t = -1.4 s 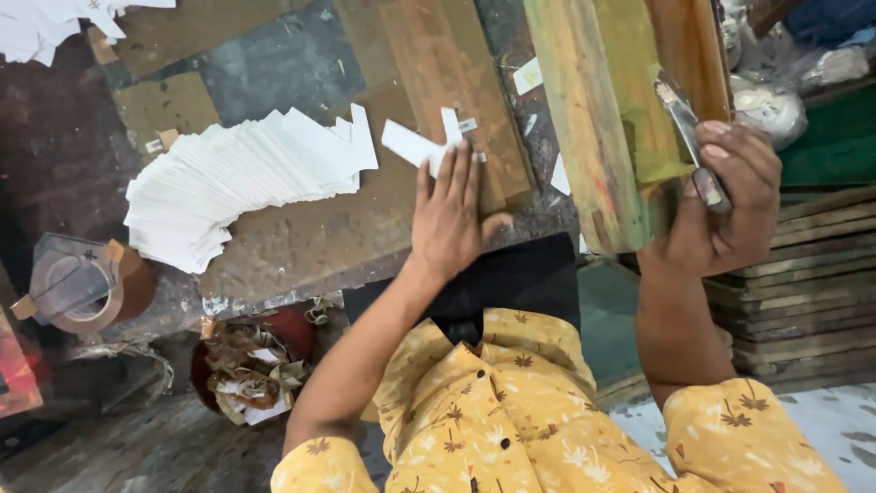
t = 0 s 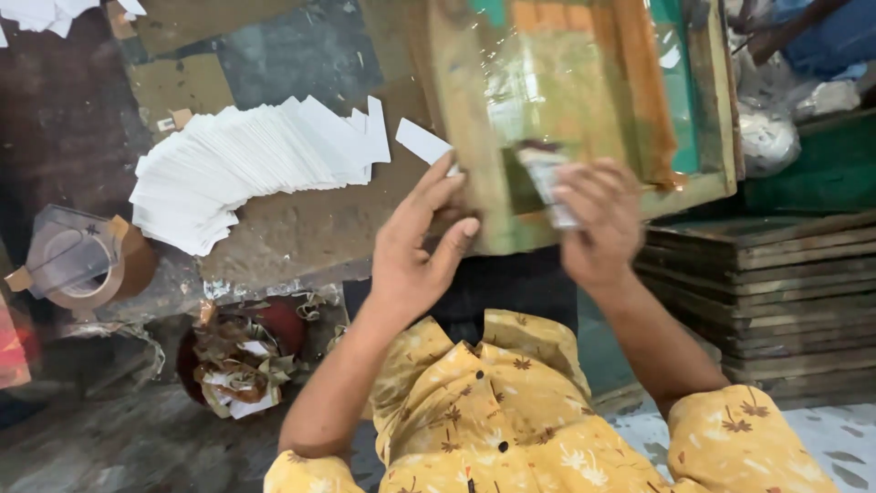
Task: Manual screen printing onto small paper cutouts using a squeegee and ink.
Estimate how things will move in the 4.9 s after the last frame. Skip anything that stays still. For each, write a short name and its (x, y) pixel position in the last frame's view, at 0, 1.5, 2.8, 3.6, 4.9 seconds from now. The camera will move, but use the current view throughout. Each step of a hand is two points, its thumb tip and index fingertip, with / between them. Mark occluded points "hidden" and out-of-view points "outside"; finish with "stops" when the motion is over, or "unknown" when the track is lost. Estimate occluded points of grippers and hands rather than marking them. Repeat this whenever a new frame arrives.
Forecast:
wooden screen printing frame: (582, 103) (644, 117) (602, 112) (635, 108) (641, 118)
small squeegee: (550, 183) (693, 156) (606, 175) (682, 155) (680, 159)
white V-shaped paper cutout: (359, 140) (449, 155) (450, 160) hidden hidden
white V-shaped paper cutout: hidden hidden hidden (349, 139) (448, 153)
left hand: (468, 220)/(453, 172) (515, 232)/(483, 167) (447, 176)/(428, 145) (359, 168)/(362, 142) (511, 232)/(485, 163)
right hand: (577, 208)/(563, 189) (690, 188)/(703, 170) (620, 200)/(615, 186) (687, 187)/(697, 166) (689, 184)/(699, 166)

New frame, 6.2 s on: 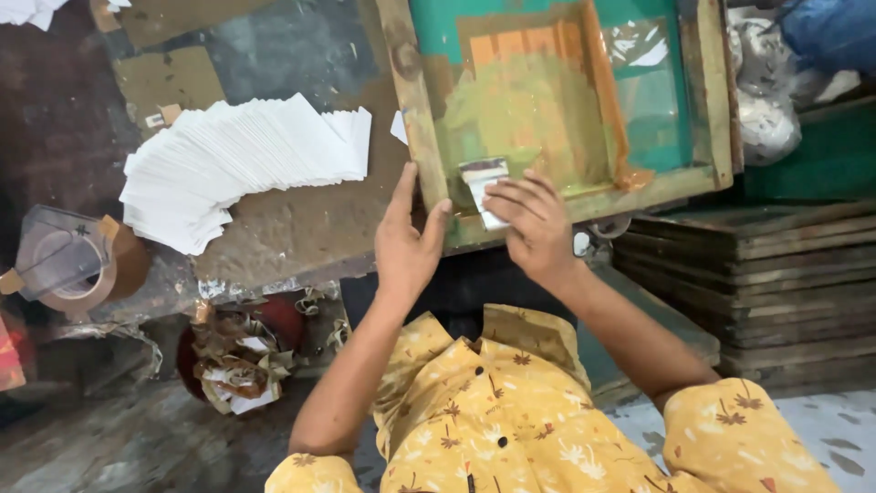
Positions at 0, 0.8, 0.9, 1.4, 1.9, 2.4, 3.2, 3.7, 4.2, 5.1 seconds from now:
wooden screen printing frame: (561, 99) (636, 100) (633, 102) (640, 101) (635, 105) (559, 103) (592, 100) (628, 103) (625, 104) (637, 102)
small squeegee: (489, 193) (692, 144) (686, 146) (690, 141) (674, 143) (497, 199) (597, 160) (679, 145) (679, 151) (688, 141)
white V-shaped paper cutout: hidden hidden (344, 143) (411, 139) (456, 144) (451, 166) (451, 166) (451, 166) (385, 93) hidden
left hand: (446, 204)/(408, 165) (325, 138)/(287, 103) (382, 178)/(348, 140) (475, 197)/(445, 139) (503, 233)/(474, 162) (447, 207)/(409, 175) (431, 162)/(416, 132) (385, 145)/(372, 130) (365, 102)/(347, 87) (505, 196)/(467, 132)
right hand: (514, 221)/(489, 201) (693, 183)/(707, 160) (686, 183)/(700, 160) (690, 171)/(705, 151) (676, 176)/(685, 154) (519, 217)/(496, 202) (609, 195)/(602, 173) (676, 179)/(692, 158) (683, 182)/(696, 160) (691, 169)/(703, 153)

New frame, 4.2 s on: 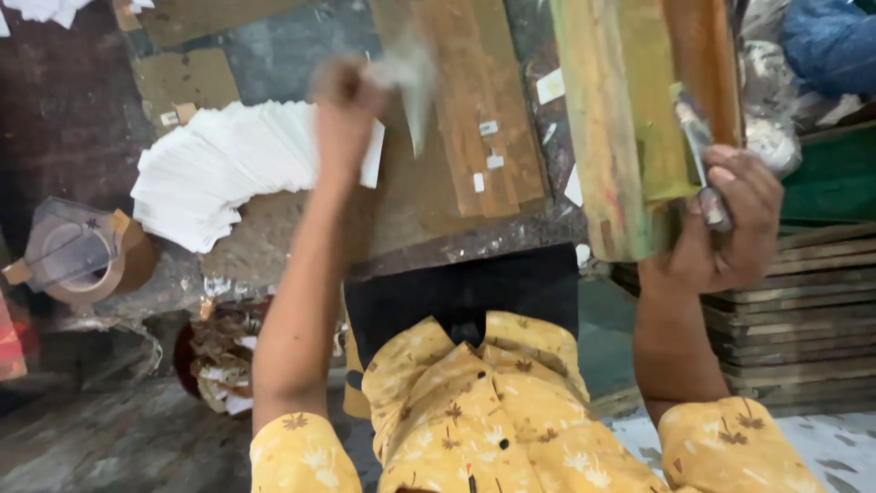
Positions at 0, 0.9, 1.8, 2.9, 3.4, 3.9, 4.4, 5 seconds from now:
wooden screen printing frame: (646, 107) (659, 104) (569, 104) (651, 105) (652, 102) (657, 108) (566, 101) (577, 98)
small squeegee: (699, 156) (709, 147) (495, 186) (699, 158) (696, 147) (695, 149) (505, 208) (497, 192)
white V-shaped paper cutout: hidden (441, 126) (409, 129) (332, 39) hidden hidden hidden hidden
white V-shaped paper cutout: hidden hidden hidden hidden (430, 143) (460, 141) (410, 125) (410, 125)
left hand: (380, 94)/(363, 78) (515, 195)/(481, 130) (455, 210)/(414, 173) (345, 95)/(311, 80) (505, 214)/(465, 158) (530, 225)/(498, 162) (451, 201)/(413, 166) (456, 204)/(422, 160)
right hand: (701, 188)/(716, 166) (711, 175)/(723, 159) (517, 204)/(495, 188) (689, 192)/(708, 173) (699, 177)/(710, 157) (699, 179)/(709, 158) (530, 225)/(507, 207) (523, 221)/(503, 198)

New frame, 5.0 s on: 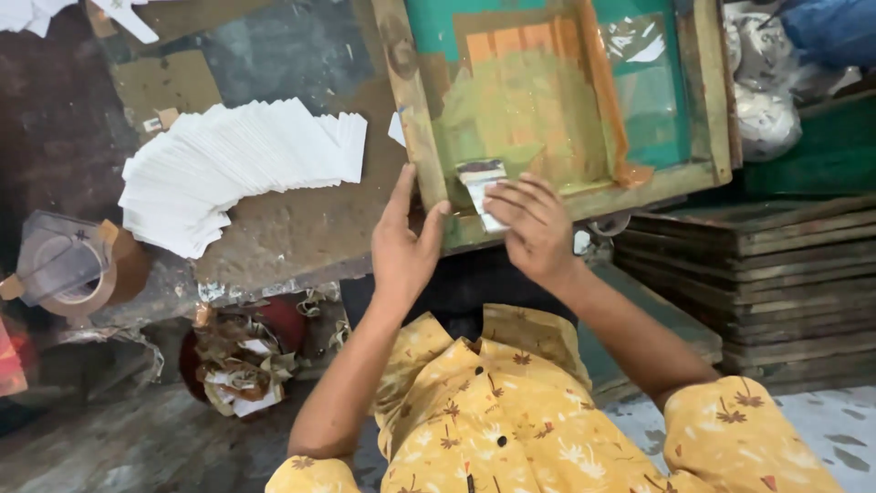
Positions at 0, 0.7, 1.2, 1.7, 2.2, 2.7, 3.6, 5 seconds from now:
wooden screen printing frame: (558, 99) (622, 104) (624, 105) (634, 111) (542, 104) (552, 102) (629, 105) (543, 108)
small squeegee: (486, 194) (672, 144) (672, 141) (680, 140) (530, 176) (476, 179) (684, 148) (495, 214)
white V-shaped paper cutout: hidden hidden (412, 154) (446, 146) (392, 132) (392, 132) (255, 50) hidden
left hand: (446, 209)/(410, 168) (304, 95)/(258, 80) (490, 213)/(447, 160) (514, 223)/(481, 161) (438, 209)/(406, 181) (445, 216)/(406, 181) (314, 118)/(268, 100) (433, 205)/(406, 175)
right hand: (513, 222)/(491, 201) (673, 181)/(686, 158) (679, 169)/(688, 148) (684, 171)/(695, 150) (550, 189)/(535, 159) (493, 213)/(470, 193) (682, 186)/(695, 162) (519, 226)/(499, 209)

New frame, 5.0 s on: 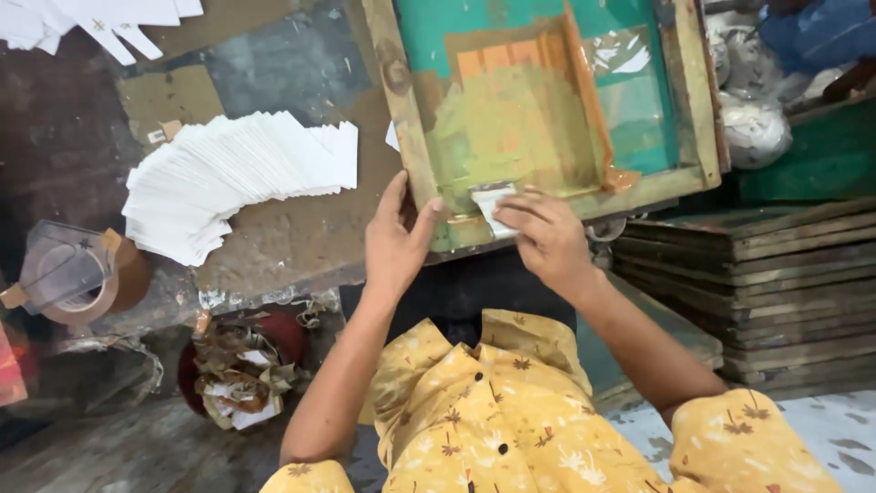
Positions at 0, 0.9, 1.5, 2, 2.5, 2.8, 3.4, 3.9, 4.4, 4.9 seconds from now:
wooden screen printing frame: (547, 103) (581, 100) (620, 97) (627, 102) (603, 102) (550, 97) (553, 95) (596, 93) (611, 98) (628, 101)
small squeegee: (498, 210) (589, 160) (668, 143) (670, 138) (591, 149) (495, 200) (484, 194) (640, 144) (661, 138) (674, 138)
white V-shaped paper cutout: hidden hidden (344, 144) (421, 128) (450, 138) (395, 128) (395, 128) (434, 148) hidden hidden
white V-shaped paper cutout: hidden hidden hidden hidden hidden hidden hidden hidden (365, 152) (439, 130)
left hand: (436, 200)/(409, 170) (432, 163)/(410, 125) (396, 172)/(333, 138) (492, 188)/(457, 134) (486, 214)/(457, 150) (447, 208)/(403, 175) (449, 210)/(410, 169) (401, 138)/(381, 118) (446, 206)/(394, 165) (513, 194)/(475, 131)
right hand: (522, 222)/(502, 205) (600, 187)/(598, 168) (673, 170)/(686, 151) (678, 164)/(688, 144) (609, 183)/(602, 157) (523, 223)/(499, 205) (511, 220)/(487, 200) (646, 176)/(657, 155) (667, 168)/(678, 145) (679, 165)/(692, 146)

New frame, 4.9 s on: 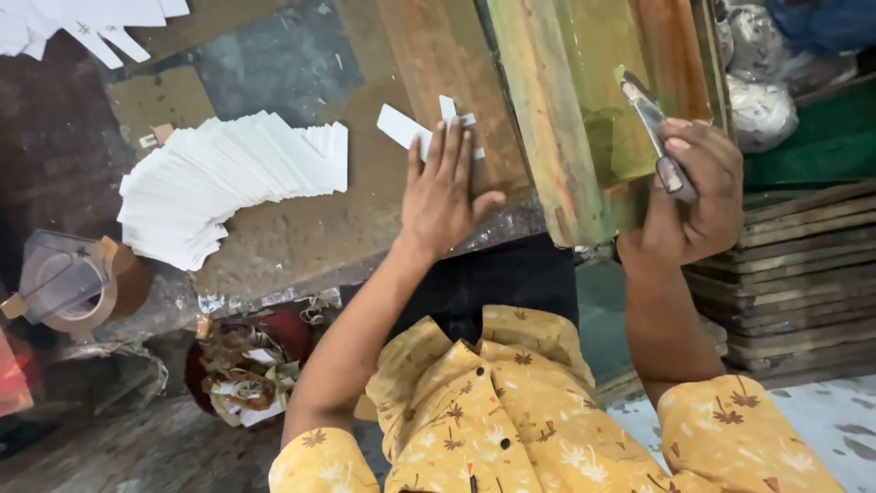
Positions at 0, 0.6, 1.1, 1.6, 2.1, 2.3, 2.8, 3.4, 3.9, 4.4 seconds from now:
wooden screen printing frame: (609, 99) (537, 93) (538, 94) (566, 100) (606, 91) (595, 91) (604, 86) (606, 88) (608, 95) (537, 96)
small squeegee: (657, 136) (495, 196) (465, 186) (592, 155) (662, 135) (646, 134) (655, 132) (660, 128) (656, 130) (482, 196)
white V-shaped paper cutout: (424, 133) (380, 132) (380, 132) (380, 132) hidden hidden hidden hidden hidden hidden
white V-shaped paper cutout: hidden hidden hidden hidden (323, 157) (359, 159) (334, 133) (400, 139) (431, 145) (381, 132)
white V-shaped paper cutout: hidden hidden hidden hidden hidden hidden (305, 135) (334, 143) stops
left hand: (502, 195)/(461, 132) (429, 203)/(400, 170) (432, 209)/(391, 174) (398, 159)/(369, 127) (351, 168)/(284, 139) (432, 207)/(380, 169) (355, 148)/(346, 145) (473, 190)/(436, 140) (500, 224)/(464, 160) (438, 213)/(394, 180)
right hand: (663, 162)/(675, 143) (525, 220)/(500, 205) (486, 213)/(462, 196) (607, 184)/(603, 164) (664, 171)/(675, 148) (654, 159)/(665, 138) (664, 160)/(673, 139) (666, 156)/(678, 133) (661, 152)/(669, 131) (510, 215)/(484, 197)

